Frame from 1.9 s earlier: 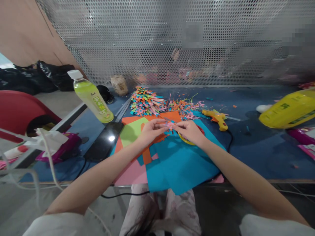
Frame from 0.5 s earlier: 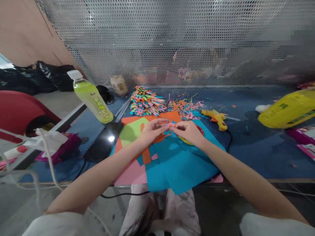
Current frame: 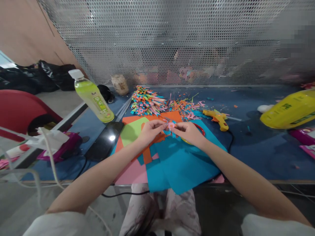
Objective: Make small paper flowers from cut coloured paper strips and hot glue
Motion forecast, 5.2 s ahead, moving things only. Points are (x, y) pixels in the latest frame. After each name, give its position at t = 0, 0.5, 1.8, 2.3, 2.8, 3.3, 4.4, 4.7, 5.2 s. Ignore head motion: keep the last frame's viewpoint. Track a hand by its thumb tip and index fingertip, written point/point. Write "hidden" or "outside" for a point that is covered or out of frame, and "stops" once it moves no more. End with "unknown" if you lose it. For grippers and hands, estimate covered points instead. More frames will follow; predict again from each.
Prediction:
small pink paper flower with coloured strips: (171, 126) (172, 129) (170, 130) (170, 129) (170, 128) (169, 126) (170, 125) (170, 128) (170, 134)
light green paper sheet: (132, 132) (132, 132) (132, 132) (132, 132) (132, 132) (132, 132) (132, 132) (132, 132) (136, 142)
left hand: (170, 125)/(167, 127) (171, 129)/(169, 128) (172, 130)/(170, 124) (172, 132)/(170, 122) (173, 132)/(170, 123) (172, 129)/(169, 123) (169, 128)/(168, 122) (156, 123)/(156, 119) (148, 130)/(150, 125)
right hand: (169, 128)/(177, 135) (171, 132)/(175, 136) (169, 130)/(175, 137) (170, 129)/(175, 136) (171, 132)/(172, 135) (171, 130)/(173, 133) (173, 126)/(174, 129) (173, 129)/(175, 133) (173, 133)/(173, 137)

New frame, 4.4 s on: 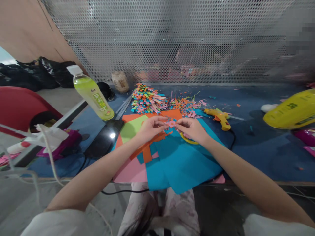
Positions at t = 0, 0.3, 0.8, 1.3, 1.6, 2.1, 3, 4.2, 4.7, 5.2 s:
small pink paper flower with coloured strips: (171, 123) (171, 127) (170, 132) stops
small light green paper strip: hidden hidden hidden hidden hidden hidden hidden (157, 120) (158, 120) (155, 114)
scissors with red and yellow handles: (188, 132) (188, 132) (188, 132) (188, 132) (188, 132) (188, 132) (188, 132) (185, 126) (185, 126) (183, 124)
light green paper sheet: (132, 129) (132, 129) (136, 140) (136, 140) (139, 136) (138, 137) (138, 136) (141, 137) stops
wide orange paper strip: (147, 151) (147, 151) (147, 151) (147, 151) (147, 151) (153, 147) stops
left hand: (170, 126)/(169, 120) (157, 121)/(156, 117) (148, 129)/(150, 123) (150, 125)/(153, 122) (148, 126)/(143, 121) (148, 126)/(140, 118) (144, 123)/(149, 114) (159, 124)/(159, 115) (160, 123)/(159, 116) (157, 116)/(154, 110)
right hand: (173, 125)/(175, 128) (174, 128)/(176, 132) (174, 132)/(174, 135) (176, 126)/(176, 130) (167, 138)/(160, 129) (161, 150)/(154, 145) (162, 150)/(153, 141) (183, 130)/(191, 127) (182, 131)/(189, 128) (180, 127)/(185, 119)

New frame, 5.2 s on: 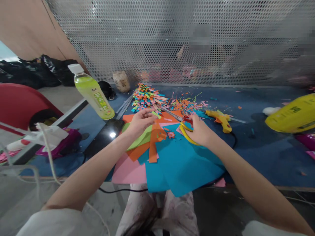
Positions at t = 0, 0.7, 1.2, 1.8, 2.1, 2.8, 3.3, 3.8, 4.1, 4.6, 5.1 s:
right hand: (180, 128)/(186, 121) (176, 135)/(180, 133) stops

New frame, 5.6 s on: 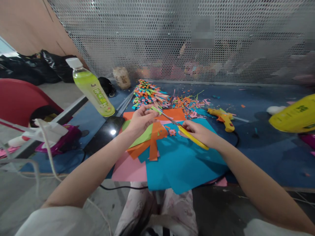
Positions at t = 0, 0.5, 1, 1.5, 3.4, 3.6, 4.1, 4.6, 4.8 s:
small light green paper strip: (156, 109) (156, 109) (159, 112) (161, 114) (156, 115) (158, 116) (161, 116) stops
scissors with red and yellow handles: (181, 127) (180, 127) (181, 127) (180, 128) (187, 125) stops
yellow hot glue gun: (223, 116) (223, 116) (223, 116) (223, 116) (223, 116) (223, 116) (221, 114) (226, 110) (228, 98)
left hand: (158, 113)/(154, 108) (156, 110)/(153, 106) (159, 113)/(155, 107) (161, 115)/(156, 108) (157, 117)/(155, 114) (157, 117)/(157, 116) (162, 116)/(160, 117) stops
right hand: (177, 133)/(184, 133) (177, 132)/(184, 132) (176, 133)/(183, 133) (176, 132)/(184, 132) (190, 103)/(185, 102) (197, 103)/(192, 103) (215, 115)/(229, 116) (222, 111)/(228, 113) (222, 105)/(232, 101)

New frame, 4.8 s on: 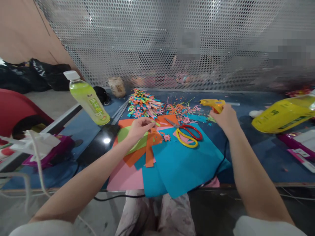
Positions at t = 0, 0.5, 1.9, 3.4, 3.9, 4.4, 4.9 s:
yellow hot glue gun: (214, 106) (180, 112) (180, 113) (204, 119) (208, 122) stops
right hand: (210, 111)/(218, 107) (184, 121)/(189, 115) (185, 121)/(188, 118) (196, 119)/(204, 116) (167, 140)/(164, 134) (169, 137)/(168, 131) (170, 134)/(173, 131)

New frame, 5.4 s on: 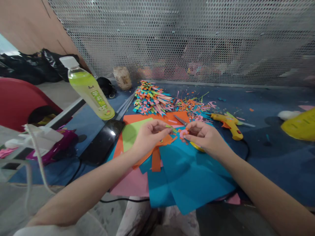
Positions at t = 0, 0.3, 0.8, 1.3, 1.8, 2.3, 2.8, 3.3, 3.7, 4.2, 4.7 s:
small pink paper flower with coloured strips: (184, 134) (182, 135) (182, 135) (182, 136) (182, 136) (184, 135) (184, 135) (184, 145) (185, 145) (185, 142) (191, 129)
small light green paper strip: (174, 130) (175, 130) (176, 131) (176, 133) (176, 133) (175, 129) (174, 131) (171, 147) (170, 147) hidden hidden
left hand: (173, 129)/(169, 129) (173, 128)/(169, 130) (176, 131)/(171, 131) (177, 132)/(172, 131) (176, 131)/(173, 131) (171, 125)/(174, 121) (170, 124)/(175, 121) (158, 132)/(170, 120) (163, 145)/(175, 126) (162, 133)/(168, 115) (170, 128)/(162, 115)
right hand: (183, 136)/(187, 131) (182, 137)/(187, 134) (181, 138)/(187, 134) (181, 139)/(186, 135) (182, 139)/(187, 135) (182, 138)/(189, 134) (183, 137)/(188, 134) (192, 148)/(187, 150) (191, 147)/(189, 147) (191, 145)/(190, 146) (193, 131)/(193, 131)

